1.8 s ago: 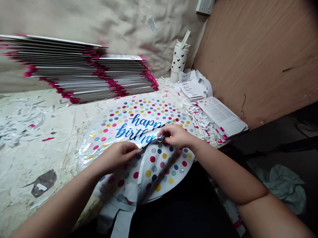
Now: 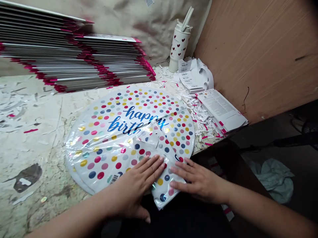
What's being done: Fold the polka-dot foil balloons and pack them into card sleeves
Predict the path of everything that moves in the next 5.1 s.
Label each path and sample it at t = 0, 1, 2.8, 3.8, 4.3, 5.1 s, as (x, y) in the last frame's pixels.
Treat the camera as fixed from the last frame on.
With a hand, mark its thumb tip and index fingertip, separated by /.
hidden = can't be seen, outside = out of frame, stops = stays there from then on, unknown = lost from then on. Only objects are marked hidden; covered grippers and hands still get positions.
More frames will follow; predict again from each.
polka-dot foil balloon: (161, 173) (156, 144) (141, 180) (172, 131) (168, 133) (169, 137)
white and pink card sleeve: (222, 110) (222, 110) (222, 110) (144, 178) stops
left hand: (152, 216)/(168, 167) (153, 147)/(145, 156) (127, 186)/(133, 168) (167, 153)/(160, 142) (161, 150)/(162, 149) (162, 153)/(161, 155)
right hand: (188, 183)/(172, 181) (162, 134)/(167, 139) (153, 186)/(134, 161) (178, 130)/(179, 131) (172, 136)/(171, 132) (168, 130)/(171, 129)

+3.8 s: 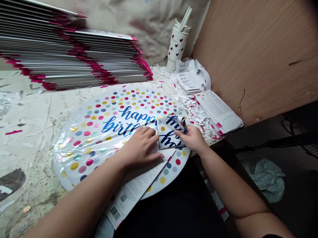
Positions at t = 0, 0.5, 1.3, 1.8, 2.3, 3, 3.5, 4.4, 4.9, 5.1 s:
polka-dot foil balloon: (169, 132) (165, 135) (166, 139) hidden hidden hidden hidden hidden hidden hidden
white and pink card sleeve: (139, 182) (139, 186) (139, 184) (141, 167) (130, 140) (148, 167) (150, 175) (146, 166) (111, 150) (129, 158)
left hand: (164, 156)/(156, 144) (158, 153)/(159, 152) (158, 156)/(158, 158) (151, 143)/(153, 145) (121, 165)/(96, 126) (127, 159)/(126, 184) (131, 166)/(129, 195) (123, 163)/(123, 181) (98, 173)/(42, 136) (95, 189)/(106, 173)
right hand: (175, 131)/(177, 132) (169, 138)/(168, 133) (165, 132)/(168, 131) (162, 133)/(156, 135) (147, 156)/(143, 141) (144, 135)/(141, 137) (135, 154)/(136, 155) (159, 147)/(160, 151) (142, 163)/(117, 155) (146, 169)/(133, 165)

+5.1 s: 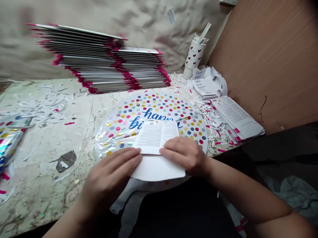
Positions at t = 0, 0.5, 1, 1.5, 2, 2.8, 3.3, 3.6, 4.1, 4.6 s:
white and pink card sleeve: (157, 149) (156, 136) (152, 131) (149, 132) (149, 134) (144, 132) (128, 77) (77, 24) (68, 22) (64, 22)
left hand: (131, 169)/(141, 157) (154, 173)/(157, 171) (158, 154)/(156, 146) (144, 173)/(150, 159) (148, 151)/(150, 153) (138, 150)/(129, 137) (85, 81)/(91, 59) (65, 9)/(74, 18) (119, 42)/(124, 49) (162, 163)/(163, 160)
right hand: (171, 159)/(161, 155) (174, 166)/(165, 157) (165, 151)/(164, 143) (166, 152)/(158, 147) (159, 157)/(154, 149) (180, 149)/(187, 147) (179, 98)/(177, 88) (188, 114)/(186, 109) (189, 122)/(186, 118) (184, 174)/(171, 165)

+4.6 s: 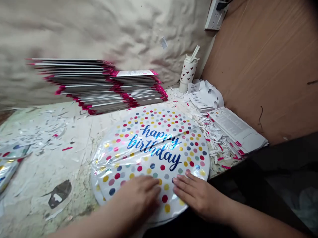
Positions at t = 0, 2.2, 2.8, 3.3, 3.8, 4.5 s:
polka-dot foil balloon: (152, 155) (147, 137) (144, 142) (141, 145) (126, 139) (144, 107)
left hand: (162, 193)/(163, 188) (114, 144)/(109, 139) (143, 166)/(134, 148) (165, 160)/(154, 143) unknown
right hand: (188, 201)/(173, 191) (187, 120)/(191, 126) (172, 148)/(172, 134) (181, 118)/(186, 109) (121, 171)/(106, 159) (147, 110)/(144, 111)

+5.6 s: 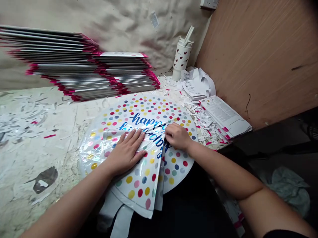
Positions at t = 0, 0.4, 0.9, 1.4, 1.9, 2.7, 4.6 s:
polka-dot foil balloon: (139, 169) (140, 165) (140, 161) (138, 153) (137, 153) (172, 181) hidden
left hand: (145, 152)/(145, 134) (161, 148)/(166, 135) (136, 158)/(141, 141) (146, 184)/(149, 161) (147, 178)/(145, 157) (155, 183)/(164, 174) unknown
right hand: (168, 134)/(167, 137) (168, 163)/(169, 152) (169, 150)/(174, 158) (165, 137)/(167, 141) (161, 161)/(158, 159) (180, 174)/(173, 174) (154, 171)/(144, 166)

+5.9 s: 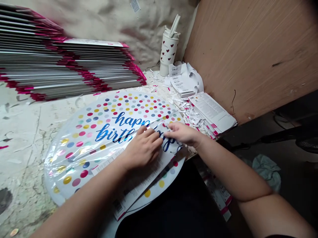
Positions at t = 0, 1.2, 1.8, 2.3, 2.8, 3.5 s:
white and pink card sleeve: (139, 175) (139, 169) (147, 186) (140, 176) (103, 163) (121, 150)
left hand: (159, 148)/(157, 148) (119, 167)/(126, 159) (129, 176)/(127, 203) (118, 175)/(123, 194) (95, 183)/(19, 153) (127, 184)/(127, 176)
right hand: (164, 137)/(165, 135) (148, 122)/(150, 133) (131, 164)/(130, 165) (173, 146)/(167, 150) (137, 174)/(109, 166) (143, 175)/(142, 169)

